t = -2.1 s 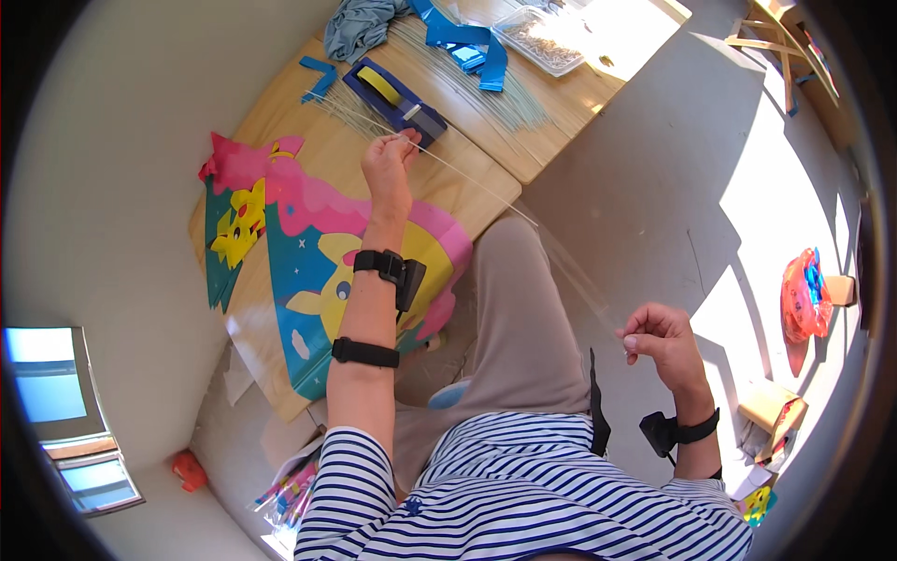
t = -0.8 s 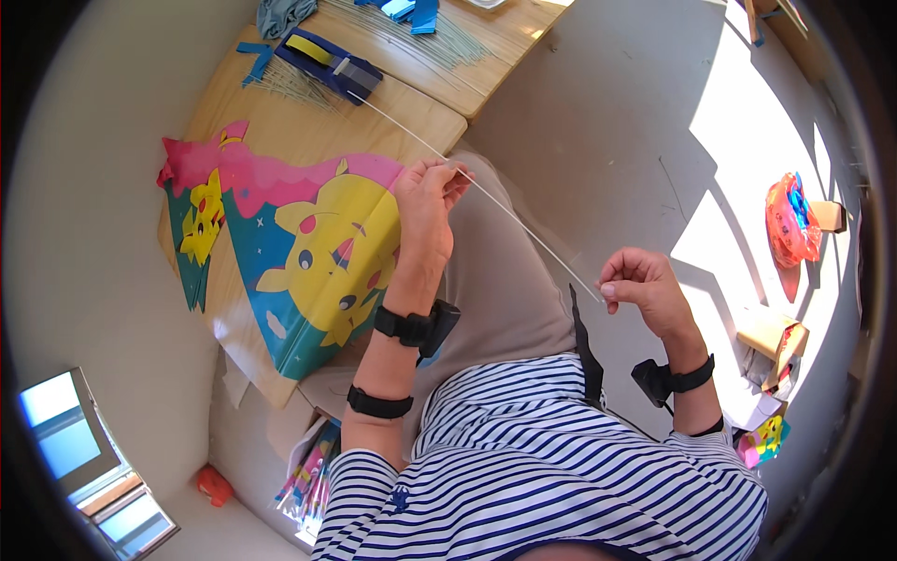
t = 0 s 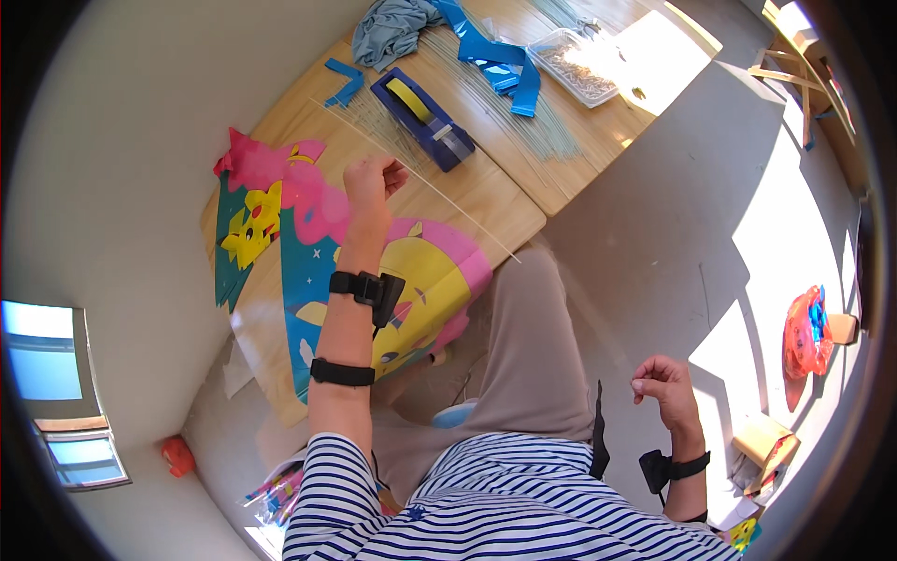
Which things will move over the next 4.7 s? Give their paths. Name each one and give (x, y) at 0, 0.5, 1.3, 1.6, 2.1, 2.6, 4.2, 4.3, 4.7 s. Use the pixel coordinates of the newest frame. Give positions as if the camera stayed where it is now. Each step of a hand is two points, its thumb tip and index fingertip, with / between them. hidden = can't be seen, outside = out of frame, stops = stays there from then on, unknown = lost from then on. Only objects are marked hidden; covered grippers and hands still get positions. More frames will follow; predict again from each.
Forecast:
thin white kite stick: (554, 259) (548, 255) (548, 260) (546, 252) (429, 336) (323, 424) (342, 358) (344, 358) (353, 347)
thin white kite stick: (423, 180) (376, 120) hidden hidden hidden hidden hidden hidden hidden
long strip of clear tape: (558, 266) (554, 262) (553, 267) (551, 259) (436, 339) (326, 423) (342, 358) (344, 358) (353, 347)
left hand: (387, 153)/(392, 155) (414, 101)/(410, 103) (459, 150)/(459, 152) (448, 145)/(441, 145) (241, 342)/(239, 333) (236, 458)/(224, 449) (270, 396)/(270, 395) (273, 394)/(273, 394) (290, 387)/(290, 387)
right hand: (635, 384)/(638, 380) (625, 380)/(627, 377) (625, 377)/(626, 374) (635, 373)/(636, 369) (621, 344)/(624, 342) (500, 329)/(495, 327) (434, 253)/(441, 250) (433, 252)/(441, 250) (439, 245)/(449, 248)

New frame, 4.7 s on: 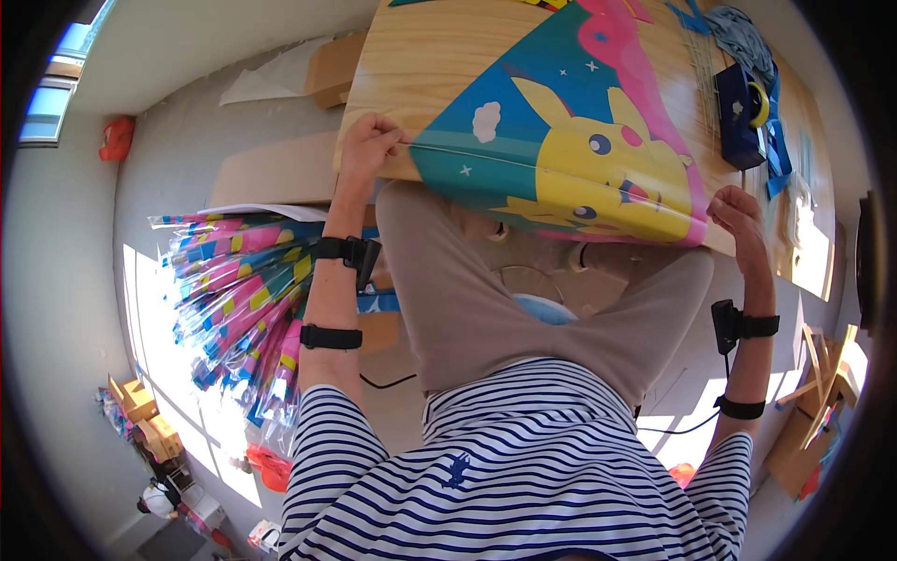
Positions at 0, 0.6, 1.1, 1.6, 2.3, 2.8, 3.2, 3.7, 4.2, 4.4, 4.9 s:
left hand: (399, 130)/(397, 131) (400, 133)/(398, 131) (400, 133)/(399, 132) (399, 137)/(397, 133) (405, 134)/(403, 130) (365, 124)/(364, 122) (389, 124)/(388, 124) (383, 129)/(382, 128) (398, 133)/(396, 131) stops

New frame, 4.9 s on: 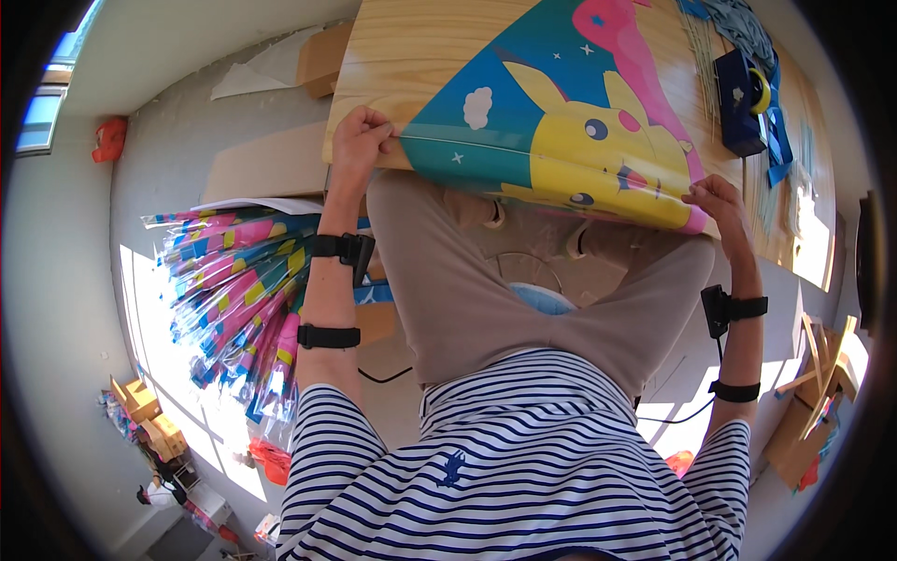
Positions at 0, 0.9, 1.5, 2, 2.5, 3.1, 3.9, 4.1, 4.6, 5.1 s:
thin white kite stick: (555, 157) (554, 159) (559, 159) (559, 159) (558, 157) (553, 156) (570, 162) (569, 159) (579, 160) (570, 159)
left hand: (389, 124)/(387, 123) (381, 129)/(378, 124) (390, 132)/(386, 127) (392, 132)/(386, 128) (396, 131)/(387, 129) (378, 135)/(373, 136) (584, 212)/(596, 197) (589, 204)/(602, 187) (634, 242)/(644, 202) (637, 232)/(636, 180)
right hand: (698, 187)/(695, 192) (696, 183)/(693, 191) (700, 188)/(698, 196) (699, 190)/(697, 198) (697, 192)/(696, 199) (690, 192)/(691, 198) (678, 191)/(678, 195) (676, 189)/(677, 192) (684, 182)/(684, 189) (675, 184)/(676, 190)

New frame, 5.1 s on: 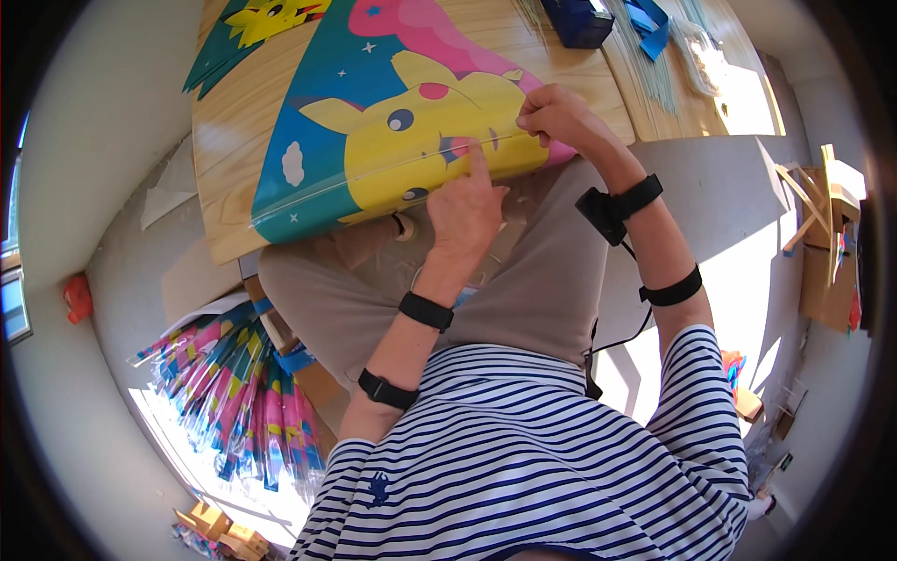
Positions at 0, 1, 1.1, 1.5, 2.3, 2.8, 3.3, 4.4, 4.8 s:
left hand: (502, 190)/(473, 141) (496, 203)/(471, 144) (496, 203)/(472, 144) (470, 216)/(466, 168) (375, 232)/(326, 182) (402, 230)/(366, 171) (399, 227)/(373, 170) (391, 230)/(354, 172) (345, 258)/(316, 200)
right hand: (521, 120)/(527, 125) (518, 128)/(526, 125) (518, 128)/(526, 125) (523, 126)/(526, 124) (527, 129)/(533, 125) (529, 127)/(532, 123) (544, 125)/(551, 118) (452, 184)/(468, 127) (370, 237)/(354, 181)

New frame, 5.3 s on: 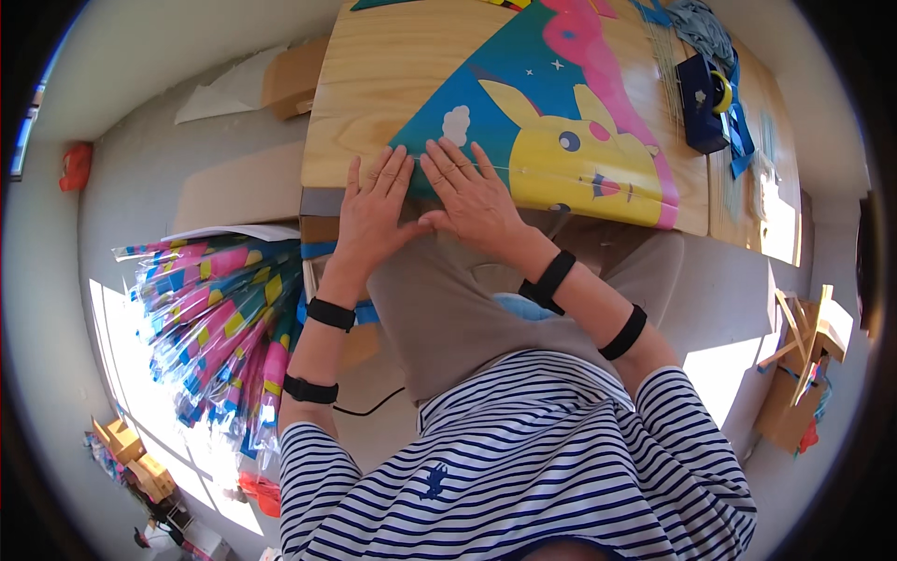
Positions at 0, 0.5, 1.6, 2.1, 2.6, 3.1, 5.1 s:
Pikachu kite sheet: (555, 168) (555, 168) (555, 168) (554, 166) (545, 157) (549, 151) (557, 157)
left hand: (425, 223)/(415, 159) (413, 225)/(410, 159) (418, 211)/(400, 168) (422, 194)/(412, 194) (411, 176)/(406, 176) (439, 186)/(442, 174) (433, 159)/(421, 101)
right hand: (429, 220)/(435, 159) (521, 231)/(538, 173) (447, 216)/(441, 160) (431, 171)/(417, 142) (426, 140)/(414, 119) (408, 133)/(405, 136) (450, 174)/(455, 167)

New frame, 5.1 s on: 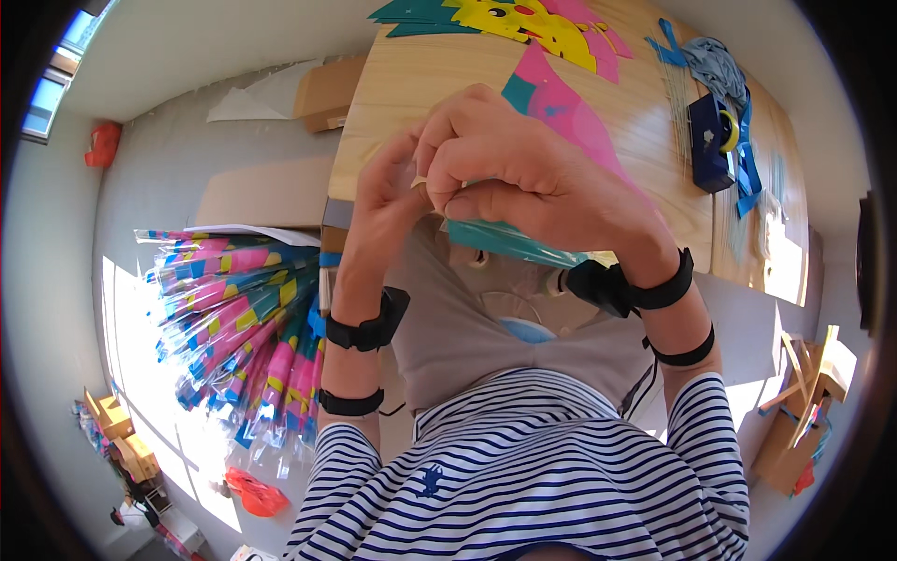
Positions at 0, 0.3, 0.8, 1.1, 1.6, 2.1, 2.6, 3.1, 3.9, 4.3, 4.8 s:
Pikachu kite sheet: (561, 189) (616, 252) (616, 180) (685, 216) (657, 202) (547, 254) (525, 269) (551, 270) stops
thin white kite stick: hidden hidden hidden hidden (743, 57) (564, 207) (540, 240) (550, 240) stops
left hand: (449, 182)/(442, 130) (560, 187)/(571, 129) (649, 92)/(639, 84) (699, 126)/(703, 122) (646, 64)/(641, 40) (520, 54)/(510, 42) (542, 210)/(562, 167) (530, 213)/(559, 166) stops
right hand: (460, 195)/(464, 190) (658, 258)/(659, 249) (661, 291)/(703, 254) (658, 258)/(734, 203) (752, 223)/(773, 193) (689, 162)/(685, 141) (627, 191)/(627, 184) (725, 164)/(722, 168) (720, 175)/(716, 180) (725, 192)/(712, 194) (709, 180)/(708, 183)

